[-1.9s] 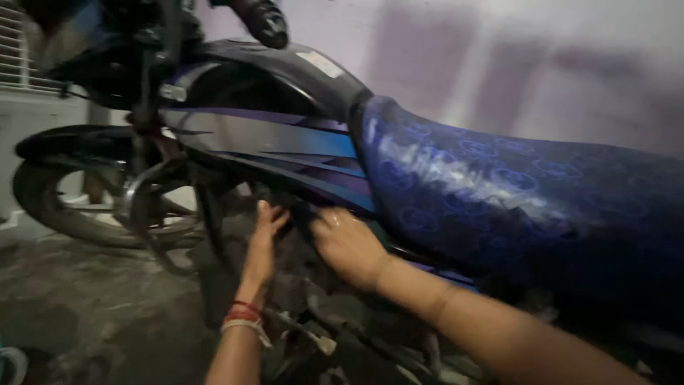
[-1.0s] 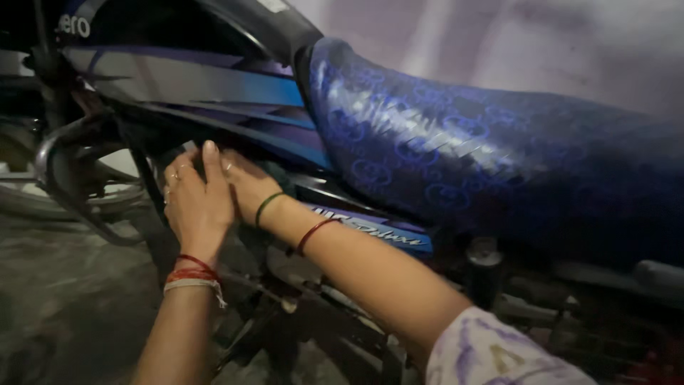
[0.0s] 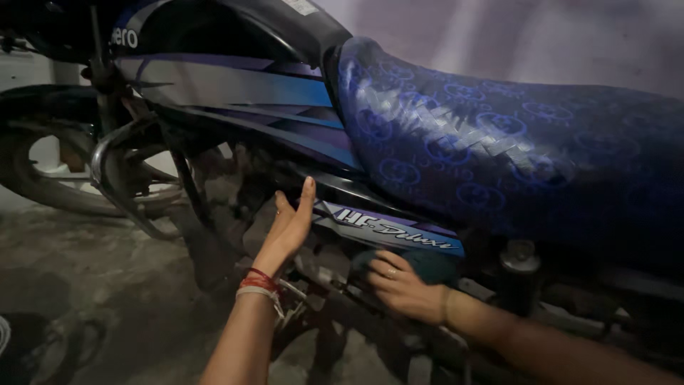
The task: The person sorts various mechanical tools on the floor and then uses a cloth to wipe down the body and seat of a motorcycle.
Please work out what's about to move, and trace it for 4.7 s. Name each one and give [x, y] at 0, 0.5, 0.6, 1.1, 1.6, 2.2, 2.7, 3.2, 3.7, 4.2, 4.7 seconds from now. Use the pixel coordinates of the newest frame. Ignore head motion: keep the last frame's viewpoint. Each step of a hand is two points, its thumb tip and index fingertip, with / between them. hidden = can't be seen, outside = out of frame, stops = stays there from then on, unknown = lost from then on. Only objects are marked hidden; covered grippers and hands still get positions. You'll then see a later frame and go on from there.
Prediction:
dark green cloth: [415, 267] [372, 252] [408, 265] [372, 267] [465, 278] [432, 260] [330, 182] [347, 206] [318, 244] [282, 270] [281, 283]
left hand: [309, 183]/[273, 192] [305, 183]/[268, 190] [312, 182]/[269, 188] [320, 201]/[283, 206] [360, 203]/[317, 180] [366, 213]/[334, 189] [338, 184]/[317, 178] [303, 183]/[296, 187] [265, 210]/[237, 203] [265, 227]/[231, 210] [262, 235]/[236, 227]
right hand: [382, 295]/[380, 290] [354, 284]/[344, 277] [383, 290]/[372, 279] [327, 277]/[315, 264] [429, 303]/[421, 293] [444, 301]/[431, 275] [332, 230]/[318, 201] [354, 230]/[336, 196] [338, 274]/[318, 257] [267, 254]/[266, 222] [266, 243]/[260, 223]

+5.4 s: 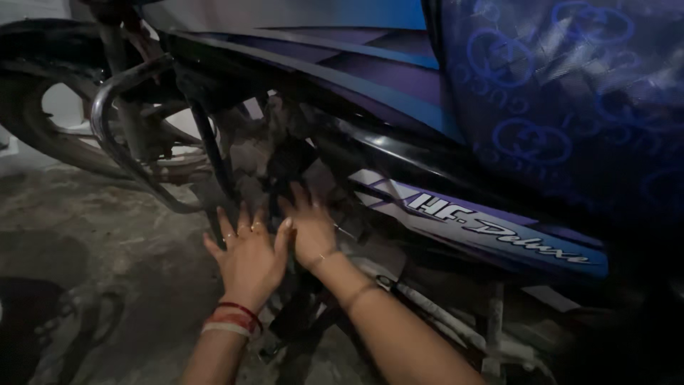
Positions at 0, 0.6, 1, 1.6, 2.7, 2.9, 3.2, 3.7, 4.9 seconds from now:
dark green cloth: [299, 267] [310, 300] [319, 301] [324, 300] [274, 270] [284, 275] [317, 295] [331, 359] [311, 234]
left hand: [290, 224]/[258, 207] [294, 247]/[284, 206] [301, 259]/[282, 228] [300, 194]/[282, 216] [263, 239]/[259, 238] [269, 239]/[268, 238] [304, 269]/[302, 260] [331, 339]/[326, 318] [247, 219]/[248, 220]
right hand: [291, 222]/[281, 197] [281, 247]/[271, 222] [319, 280]/[309, 261] [344, 256]/[333, 225] [287, 270]/[291, 237] [312, 302]/[317, 282] [363, 281]/[368, 267] [377, 334]/[375, 312] [325, 319]/[283, 278]

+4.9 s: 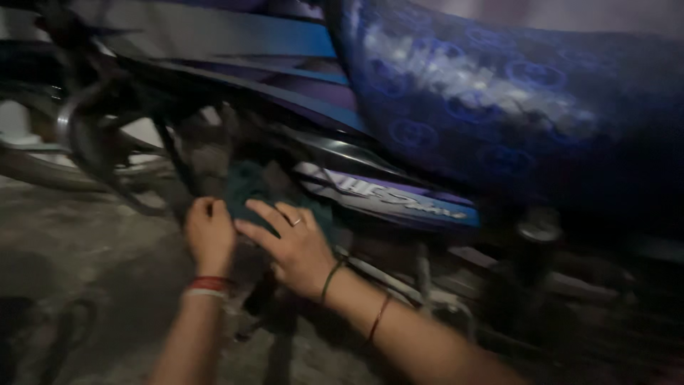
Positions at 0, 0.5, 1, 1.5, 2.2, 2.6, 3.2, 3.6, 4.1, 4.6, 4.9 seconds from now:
dark green cloth: [267, 201] [312, 241] [337, 151] [472, 102] outside outside outside outside outside outside outside
left hand: [218, 199]/[218, 201] [262, 225]/[238, 207] [294, 158]/[262, 129] [452, 114]/[425, 79] [683, 44]/[656, 39] outside outside outside outside outside outside
right hand: [280, 257]/[250, 229] [324, 269]/[319, 263] [316, 197]/[303, 176] [463, 189]/[454, 136] outside outside outside outside outside outside outside

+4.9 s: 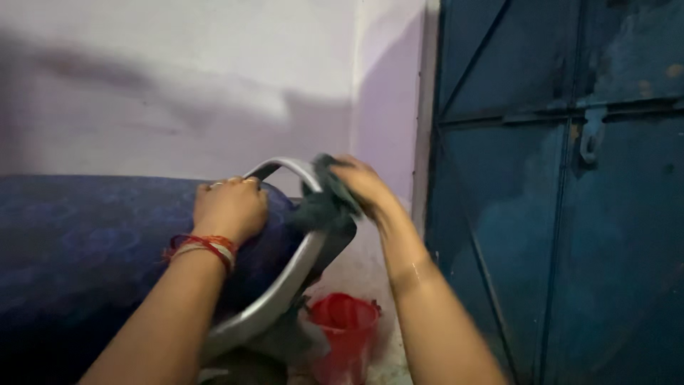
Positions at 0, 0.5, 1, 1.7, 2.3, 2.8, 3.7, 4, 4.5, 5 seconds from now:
dark green cloth: [326, 199] [255, 239] [212, 250] outside [126, 320] outside [352, 285] [348, 275] [321, 280] [306, 269]
left hand: [260, 190]/[252, 190] [211, 235]/[225, 214] [181, 238]/[192, 216] outside [19, 367]/[41, 369] outside [322, 252]/[328, 207] [329, 193]/[318, 173] [321, 187]/[305, 172] [324, 185]/[309, 176]
right hand: [335, 169]/[330, 163] [229, 292]/[238, 250] [182, 301]/[192, 268] outside outside/[85, 357] outside [337, 255]/[321, 249] [318, 210]/[314, 183] [299, 241]/[298, 218] [299, 196]/[302, 189]

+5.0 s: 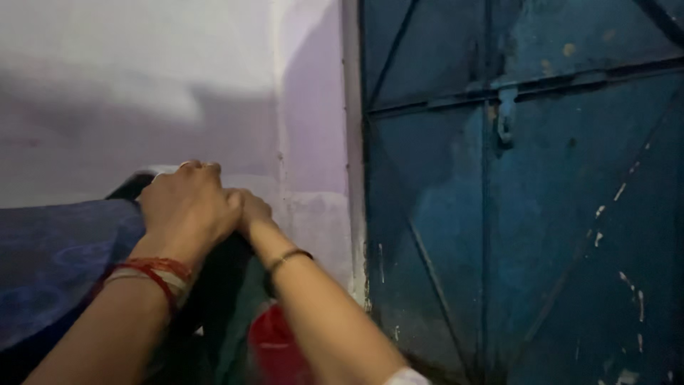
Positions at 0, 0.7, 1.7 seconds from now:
dark green cloth: [230, 289] [260, 294] [242, 270]
left hand: [227, 196]/[210, 186] [224, 185]/[208, 191] [219, 184]/[206, 189]
right hand: [212, 205]/[218, 196] [215, 222]/[216, 216] [224, 204]/[230, 202]

